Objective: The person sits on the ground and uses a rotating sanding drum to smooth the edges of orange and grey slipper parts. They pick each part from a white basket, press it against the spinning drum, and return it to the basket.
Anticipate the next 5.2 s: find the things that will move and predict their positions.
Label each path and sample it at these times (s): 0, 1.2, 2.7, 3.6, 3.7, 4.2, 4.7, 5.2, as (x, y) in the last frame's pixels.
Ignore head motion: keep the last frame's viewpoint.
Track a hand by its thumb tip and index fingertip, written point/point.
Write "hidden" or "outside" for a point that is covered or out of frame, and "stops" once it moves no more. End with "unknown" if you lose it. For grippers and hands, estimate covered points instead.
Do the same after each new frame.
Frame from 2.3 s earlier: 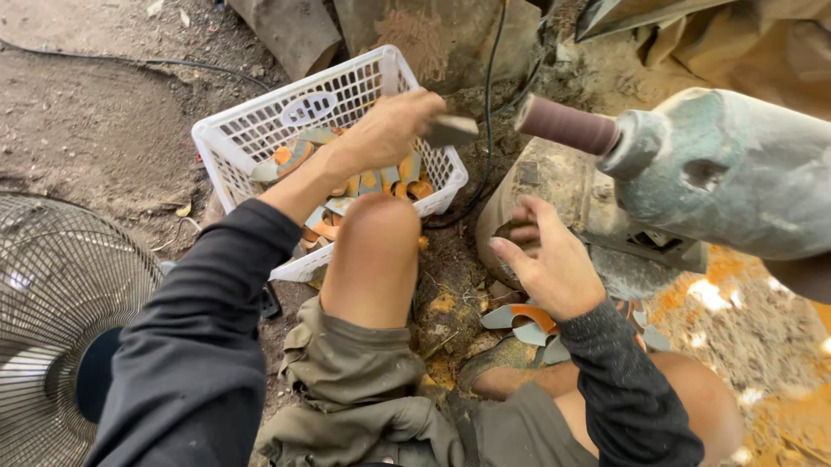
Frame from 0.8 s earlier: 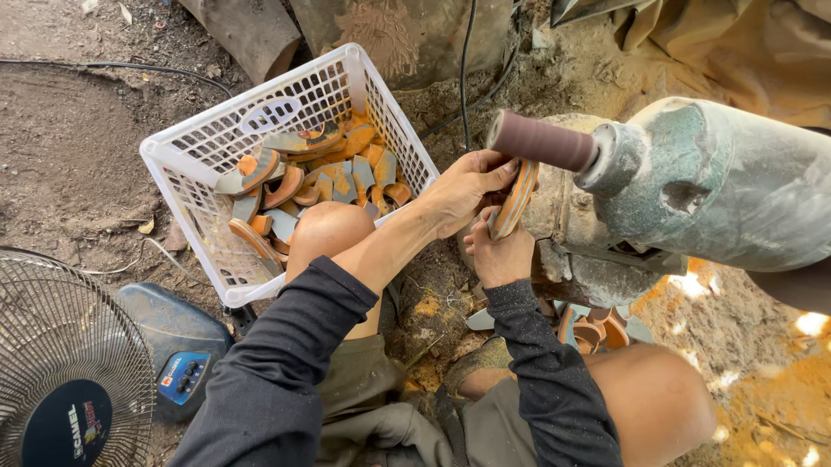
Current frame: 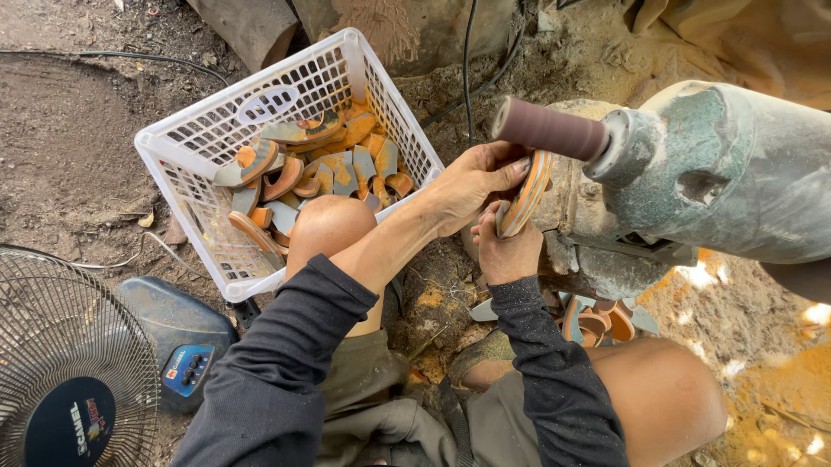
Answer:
curved orange and grey slipper part: (526, 195) (552, 106) (541, 194) (529, 186) (528, 186) (536, 156) (534, 157) (537, 191)
left hand: (526, 169)/(540, 149) (539, 86)/(546, 90) (535, 179)/(544, 167) (529, 152)/(537, 154) (528, 146)/(534, 154) (527, 107)/(536, 111) (527, 97)/(539, 99) (536, 155)/(544, 149)
right hand: (489, 214)/(485, 215) (515, 169)/(514, 165) (473, 225)/(480, 207) (460, 213)/(460, 189) (465, 212)/(463, 194) (497, 183)/(494, 192) (497, 180)/(492, 186) (472, 214)/(465, 209)

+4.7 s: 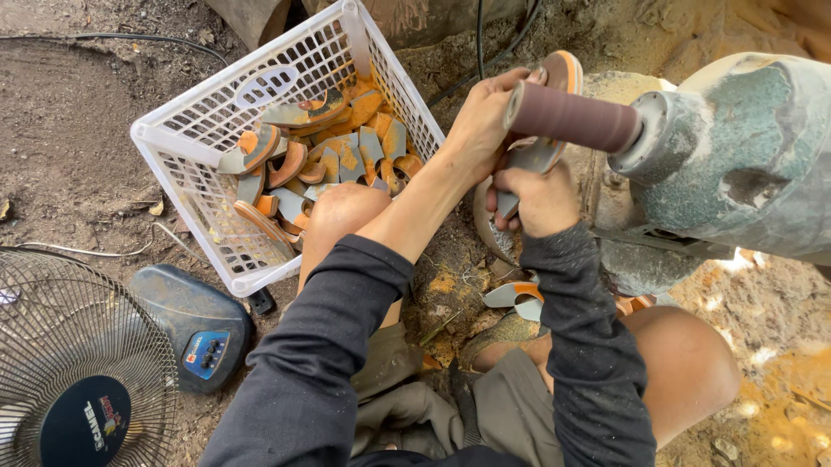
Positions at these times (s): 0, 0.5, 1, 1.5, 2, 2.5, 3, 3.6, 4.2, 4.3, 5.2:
curved orange and grey slipper part: (545, 147) (548, 187) (540, 194) (550, 190) (541, 176) (542, 154) (541, 144) (539, 162) (549, 184) (551, 191) (553, 190)
left hand: (538, 78)/(551, 79) (547, 147)/(556, 138) (539, 164)/(549, 140) (550, 159)/(556, 158) (536, 128)/(548, 130) (534, 90)/(549, 90) (535, 66)/(549, 77) (532, 113)/(552, 107) (546, 150)/(555, 147) (545, 161)/(557, 152) (534, 156)/(565, 137)
right hand: (504, 174)/(498, 182) (476, 214)/(469, 208) (469, 222)/(459, 218) (464, 207)/(457, 195) (477, 205)/(475, 201) (498, 177)/(495, 176) (501, 163)/(497, 161) (485, 191)/(482, 190) (462, 211)/(454, 208) (461, 219)/(453, 208) (581, 208)/(568, 216)

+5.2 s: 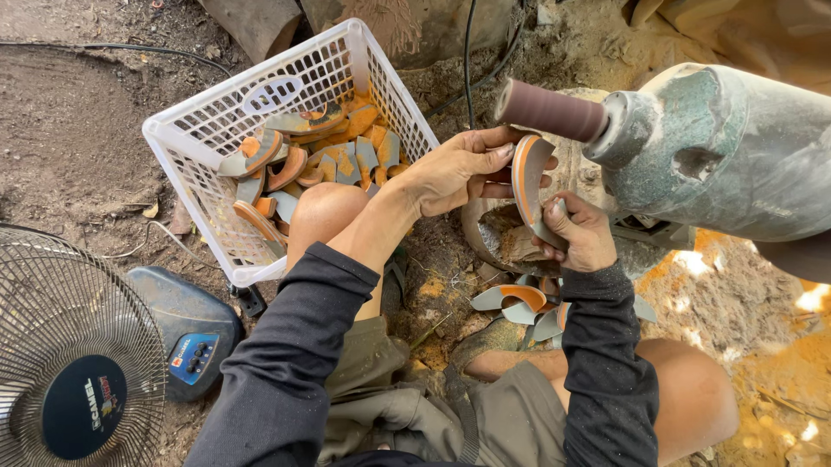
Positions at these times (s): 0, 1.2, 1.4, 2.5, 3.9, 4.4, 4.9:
curved orange and grey slipper part: (530, 185) (544, 150) (545, 146) (536, 185) (530, 181) (539, 145) (537, 152)
left hand: (512, 151)/(539, 137) (535, 76)/(534, 74) (535, 65)/(544, 63) (522, 142)/(545, 131) (532, 130)/(546, 124) (538, 73)/(539, 84) (532, 104)/(539, 96)
right hand: (554, 204)/(544, 213) (566, 151)/(538, 154) (562, 146)/(541, 141) (560, 206)/(540, 218) (545, 198)/(520, 206) (549, 148)/(527, 163) (551, 165)/(527, 183)

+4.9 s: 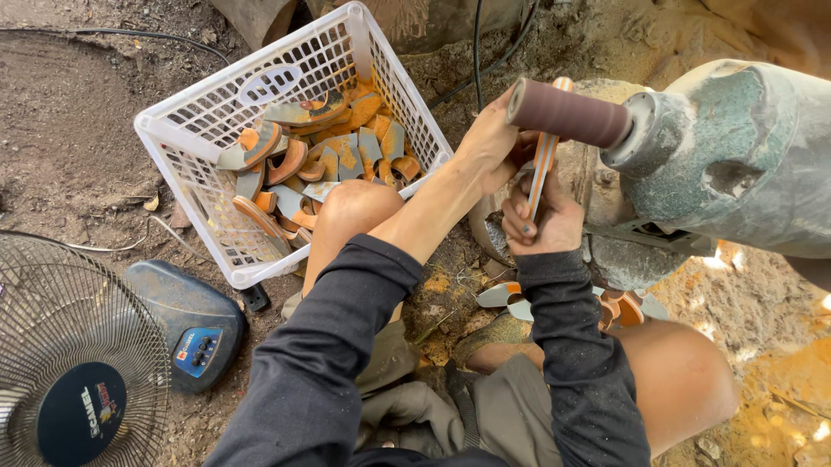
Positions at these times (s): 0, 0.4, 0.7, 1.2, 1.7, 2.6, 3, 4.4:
curved orange and grey slipper part: (544, 153) (538, 185) (546, 206) (527, 195) (528, 186) (529, 186) (532, 200) (598, 82)
left hand: (540, 101)/(548, 91) (531, 140)/(546, 124) (534, 174)/(555, 151) (517, 153)/(534, 145) (529, 137)/(548, 127) (542, 125)/(556, 130) (536, 153)/(557, 143) (549, 102)/(563, 90)
right hand: (559, 167)/(533, 186) (553, 206)/(528, 214) (551, 226)/(518, 207) (548, 188)/(517, 184) (553, 165)/(516, 178) (562, 151)/(524, 167) (558, 187)/(521, 195) (532, 145)/(524, 146)

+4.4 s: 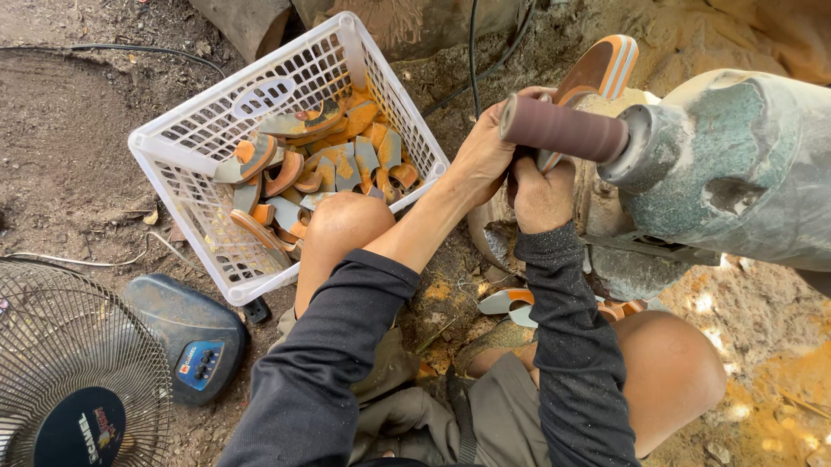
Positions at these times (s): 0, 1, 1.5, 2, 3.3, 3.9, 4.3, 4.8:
curved orange and grey slipper part: (587, 88) (542, 152) (551, 156) (547, 166) (548, 165) stops
left hand: (538, 110)/(552, 97) (526, 126)/(536, 122) (529, 131)/(542, 134) (525, 160)/(542, 150) (523, 135)/(541, 138) (527, 141)/(539, 145) (538, 119)/(548, 118) (529, 137)/(542, 135)
right hand: (523, 153)/(515, 154) (520, 183)/(535, 193) (530, 182)/(547, 190) (535, 199)/(551, 216) (544, 192)/(543, 183) (542, 193)/(544, 181) (538, 176)/(552, 154) (544, 192)/(548, 176)

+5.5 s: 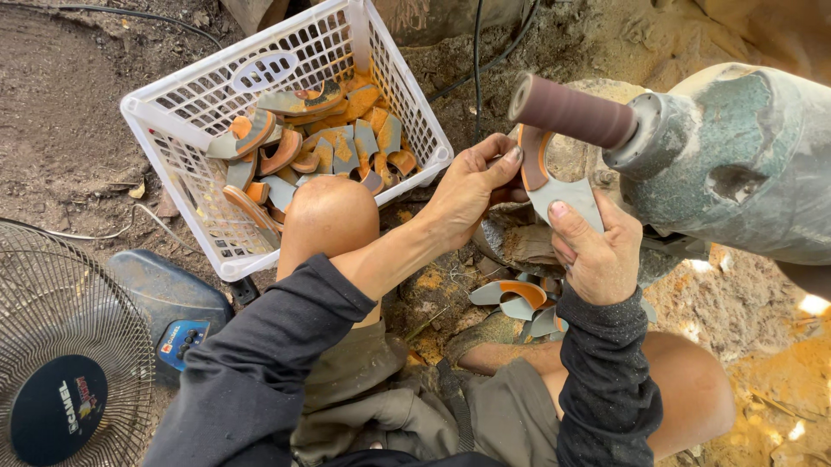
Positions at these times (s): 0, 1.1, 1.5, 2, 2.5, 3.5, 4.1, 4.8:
curved orange and grey slipper part: (543, 175) (564, 151) (569, 145) (547, 176) (568, 142) (526, 171) (553, 136) (543, 160)
left hand: (517, 152)/(530, 154) (544, 119)/(557, 108) (555, 101)/(565, 86) (523, 144)/(529, 145) (537, 122)/(548, 114) (530, 69)/(545, 90) (559, 26)/(582, 21) (550, 67)/(564, 79)
right hand: (558, 208)/(553, 194) (561, 173)/(561, 162) (556, 165)/(561, 152) (561, 207)/(557, 192) (557, 168)/(573, 161) (552, 186)/(528, 187) (566, 154)/(543, 138) (554, 182)/(534, 156)

